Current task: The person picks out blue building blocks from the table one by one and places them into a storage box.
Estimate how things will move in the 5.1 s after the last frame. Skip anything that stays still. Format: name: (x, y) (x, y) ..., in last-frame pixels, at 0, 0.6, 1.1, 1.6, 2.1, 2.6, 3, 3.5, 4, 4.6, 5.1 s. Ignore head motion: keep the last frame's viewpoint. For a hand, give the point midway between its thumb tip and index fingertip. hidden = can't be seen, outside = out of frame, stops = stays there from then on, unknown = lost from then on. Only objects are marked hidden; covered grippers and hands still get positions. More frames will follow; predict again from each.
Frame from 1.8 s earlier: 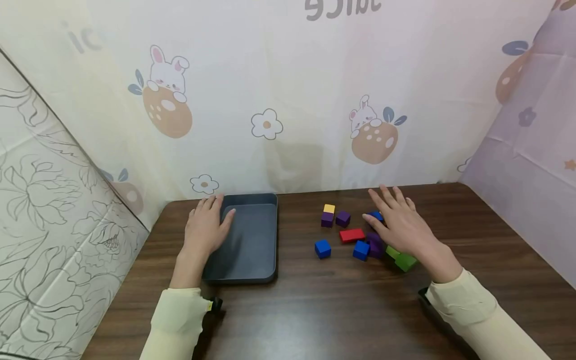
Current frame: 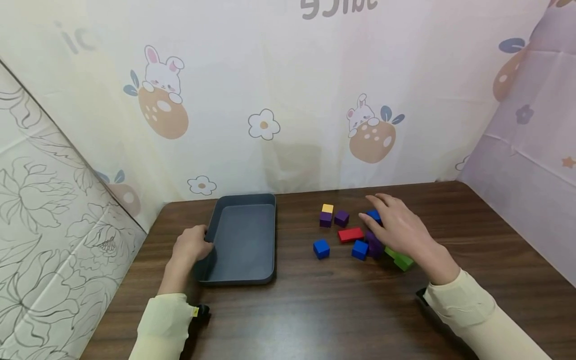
right hand: (374, 208) (374, 211) (369, 214) (358, 219) (341, 219) (335, 224) (332, 231) (330, 236) (330, 236) (329, 239) (324, 247)

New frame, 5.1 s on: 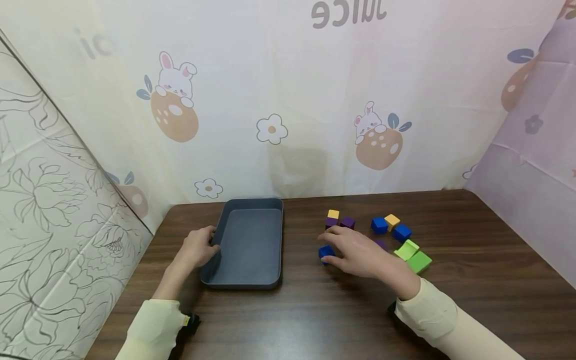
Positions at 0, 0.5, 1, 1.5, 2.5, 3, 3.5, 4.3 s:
blue cube block: (326, 255) (326, 255) (328, 261) (328, 261) (327, 259) (322, 248) (314, 238) (278, 221)
right hand: (330, 252) (329, 265) (330, 266) (329, 266) (330, 263) (325, 254) (317, 244) (282, 226)

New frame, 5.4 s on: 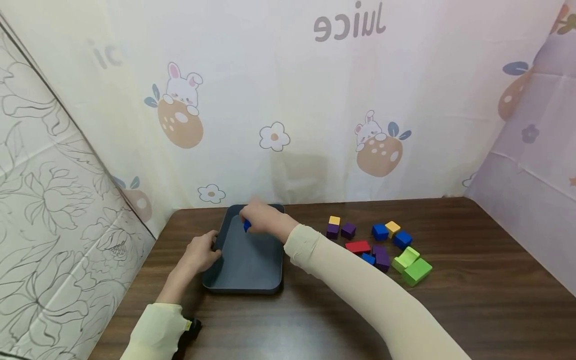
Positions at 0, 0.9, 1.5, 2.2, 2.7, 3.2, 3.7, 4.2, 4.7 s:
blue cube block: (248, 225) (242, 234) stops
right hand: (253, 227) (249, 236) (248, 238) (258, 237) (267, 240) (287, 238) (314, 233) (344, 229) (370, 219)

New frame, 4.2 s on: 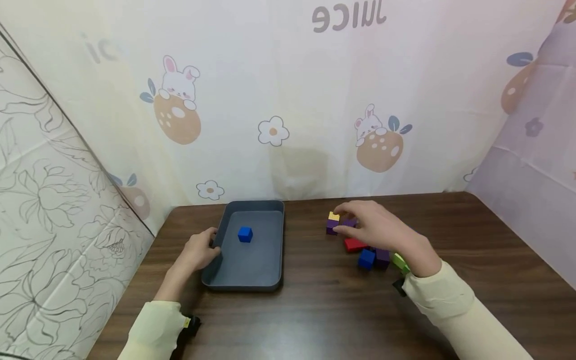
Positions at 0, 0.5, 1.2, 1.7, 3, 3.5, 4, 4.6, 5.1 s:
blue cube block: (380, 229) (380, 229) (380, 229) (380, 229) (373, 226) (372, 227) (373, 227) (371, 226) (371, 217)
right hand: (344, 225) (370, 216) (389, 215) (382, 221) (370, 229) (373, 230) (376, 231) (377, 228) (377, 220)

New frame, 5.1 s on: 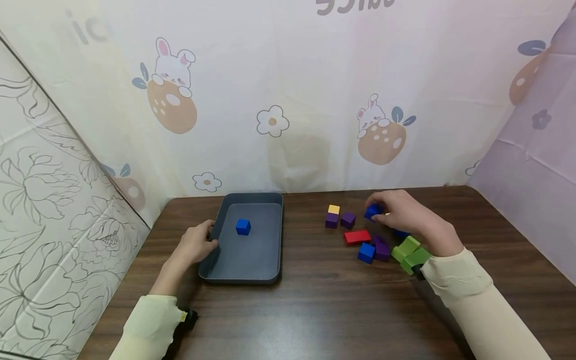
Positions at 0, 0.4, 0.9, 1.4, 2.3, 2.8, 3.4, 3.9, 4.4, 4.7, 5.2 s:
blue cube block: (373, 212) (369, 211) (355, 211) (328, 209) (284, 211) (269, 214) (256, 231) (252, 239) stops
right hand: (378, 215) (375, 215) (361, 215) (334, 213) (288, 215) (272, 219) (259, 236) (255, 245) stops

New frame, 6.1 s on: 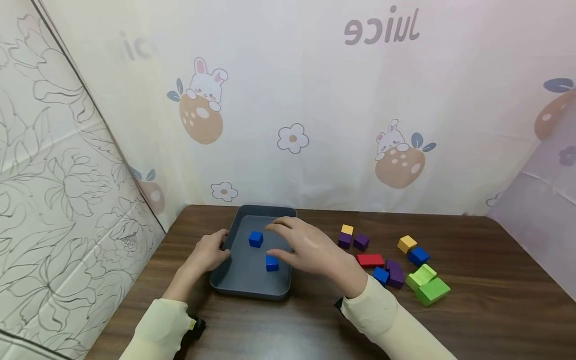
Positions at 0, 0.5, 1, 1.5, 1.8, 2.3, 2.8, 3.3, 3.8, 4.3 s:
blue cube block: (381, 276) (381, 276) (381, 276) (381, 276) (381, 276) (381, 276) (381, 276) (382, 277) (374, 277) (364, 278)
right hand: (276, 244) (306, 241) (336, 237) (360, 242) (368, 249) (374, 260) (380, 280) (389, 285) (380, 282) (367, 284)

